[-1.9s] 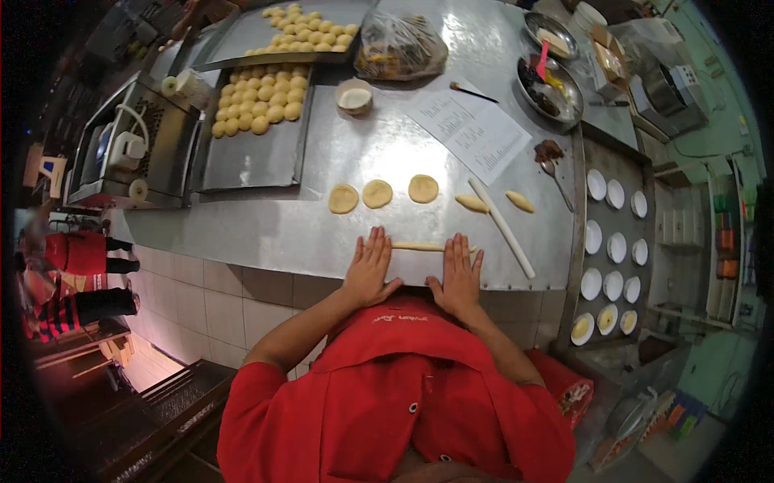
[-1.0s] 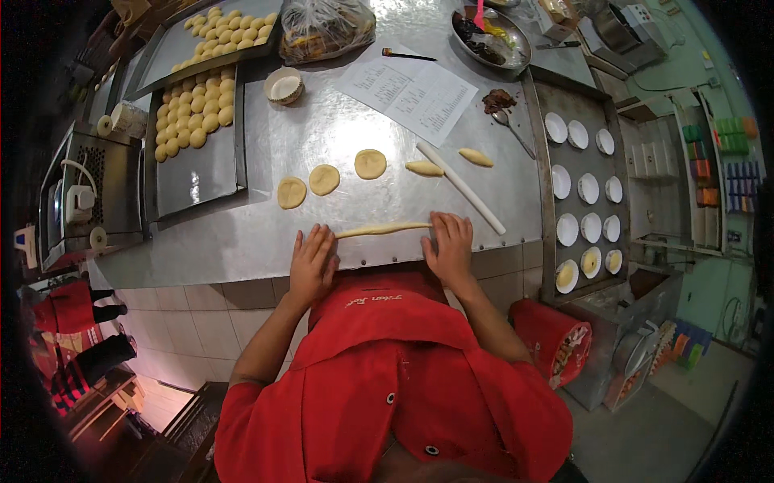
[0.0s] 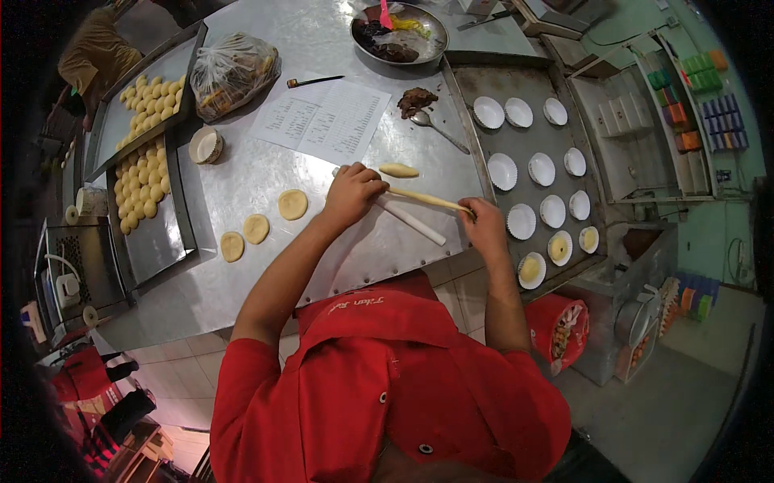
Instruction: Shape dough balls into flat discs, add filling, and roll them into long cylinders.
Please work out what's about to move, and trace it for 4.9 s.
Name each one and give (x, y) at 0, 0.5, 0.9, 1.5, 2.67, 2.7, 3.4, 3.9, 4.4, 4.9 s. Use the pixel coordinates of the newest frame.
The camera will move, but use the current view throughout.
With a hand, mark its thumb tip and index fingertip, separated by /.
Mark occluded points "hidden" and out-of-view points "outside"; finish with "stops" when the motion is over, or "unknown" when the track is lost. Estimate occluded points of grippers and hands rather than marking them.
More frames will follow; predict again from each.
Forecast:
rolled dough piece: (423, 198) (407, 191) (434, 195) stops
rolled dough piece: (347, 194) (348, 194) (352, 193) (309, 261) (304, 270) (306, 272) (300, 259) stops
left hand: (378, 194)/(383, 187) (333, 211)/(332, 192) (345, 200)/(341, 192) (313, 268)/(308, 248) (319, 297)/(290, 261) (319, 302)/(294, 267) (313, 281)/(285, 248) (319, 277)/(294, 242) (321, 297)/(290, 263) (309, 301)/(277, 271)
right hand: (461, 212)/(461, 202) (414, 200)/(412, 187) (366, 195)/(362, 183) (322, 259)/(318, 246) (329, 287)/(321, 248) (331, 293)/(323, 253) (317, 277)/(315, 234) (303, 284)/(300, 242) unknown

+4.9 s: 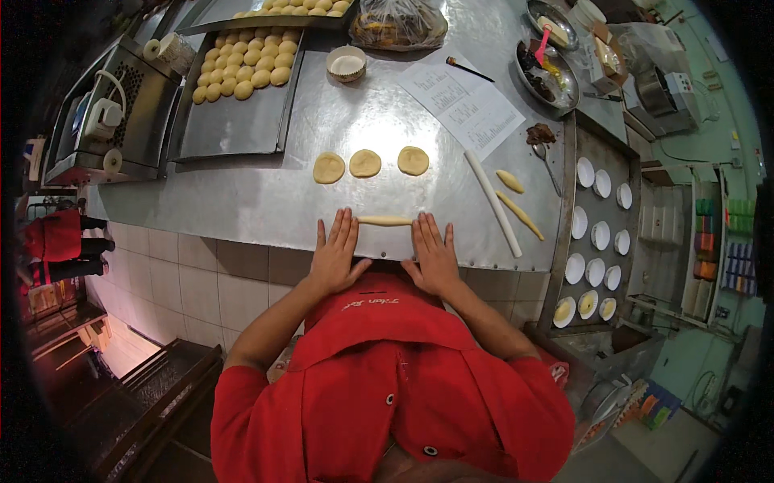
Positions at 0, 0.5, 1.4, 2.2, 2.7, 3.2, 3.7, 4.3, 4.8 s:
rolled dough piece: (386, 221) (380, 207) (379, 218) (377, 206) (374, 199) (376, 227) (378, 205) (377, 211) (371, 230)
left hand: (368, 259)/(352, 216) (383, 227)/(373, 181) (366, 260)/(346, 217) (377, 237)/(352, 190) (364, 217)/(333, 176) (360, 267)/(355, 230) (371, 227)/(352, 186) (356, 242)/(332, 203) (318, 237)/(319, 229)
right hand: (402, 259)/(418, 220) (370, 222)/(388, 181) (397, 256)/(413, 216) (379, 230)/(399, 188) (390, 205)/(416, 166) (382, 270)/(392, 228) (382, 224)/(406, 182) (399, 229)/(424, 191) (405, 234)/(410, 224)

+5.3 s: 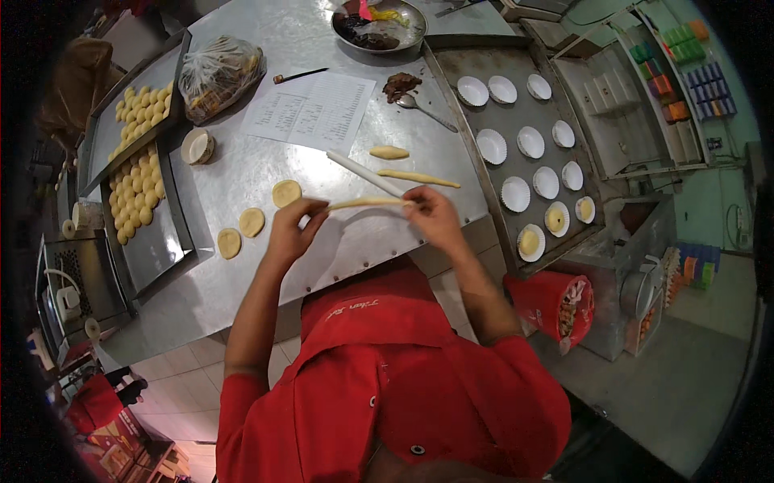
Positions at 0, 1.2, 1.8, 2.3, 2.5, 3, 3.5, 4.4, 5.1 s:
rolled dough piece: (366, 202) (415, 143) stops
rolled dough piece: (389, 152) (389, 152) (386, 153) (368, 158) (306, 226) (291, 289) (322, 265) (314, 243) (320, 251)
left hand: (324, 214)/(324, 204) (322, 225)/(321, 215) (260, 296)/(256, 292) (245, 301)/(241, 296) (266, 292)/(260, 280) (303, 287)/(302, 272) (325, 267)/(323, 251) (329, 251)/(298, 222) (347, 266)/(323, 234)
right hand: (407, 210)/(404, 198) (449, 151)/(448, 146) (406, 157)/(403, 146) (388, 160)/(389, 146) (332, 219)/(329, 203) (323, 272)/(319, 261) (349, 253)/(344, 243) (314, 256)/(315, 213) (330, 272)/(328, 231)

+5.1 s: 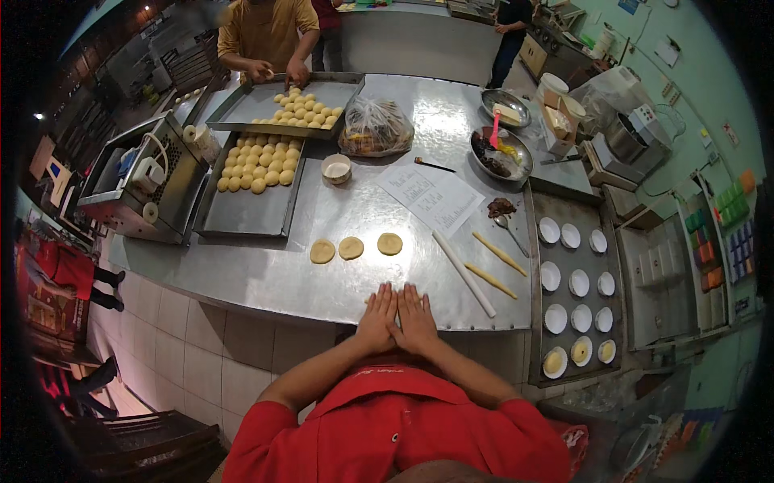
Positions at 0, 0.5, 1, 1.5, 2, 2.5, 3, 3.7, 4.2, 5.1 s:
rolled dough piece: (391, 298) (393, 304) (392, 280) (392, 306) (389, 282) (388, 280) (393, 302) (389, 290) (388, 278) (391, 301)
left hand: (398, 327)/(394, 291) (385, 341)/(371, 304) (393, 296)/(381, 258) (381, 345)/(375, 309) (389, 297)/(371, 261) (378, 291)/(355, 257) (362, 342)/(351, 308) (385, 316)/(369, 278) (376, 289)/(355, 255) (356, 302)/(356, 294)
right hand: (386, 322)/(400, 291) (401, 334)/(416, 303) (385, 287)/(404, 259) (399, 338)/(409, 307) (389, 288)/(410, 259) (399, 286)/(419, 257) (416, 335)/(431, 306) (390, 311)/(410, 279) (396, 281)/(421, 250) (427, 308)/(429, 305)

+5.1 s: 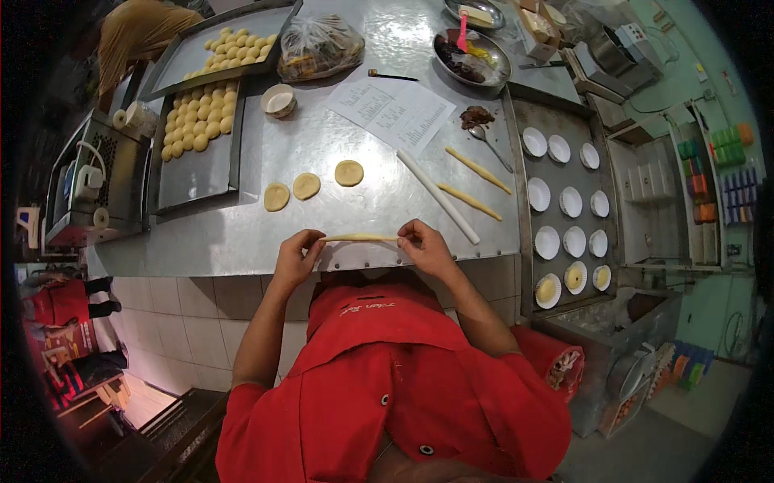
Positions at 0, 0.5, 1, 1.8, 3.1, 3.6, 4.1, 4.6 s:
rolled dough piece: (360, 238) (469, 192) (469, 180) stops
left hand: (322, 245)/(322, 236) (421, 173)/(427, 170) (387, 205)/(394, 192) (356, 210)/(353, 187) (224, 250)/(216, 240) (220, 252)/(213, 242) (221, 240)/(205, 233) (227, 243)/(208, 241)
right hand: (402, 239)/(403, 235) (498, 209)/(501, 202) (468, 220)/(472, 208) (365, 206)/(362, 184) (372, 233)/(381, 208) (365, 236)/(377, 211) (360, 253)/(361, 221) (368, 260)/(359, 231)

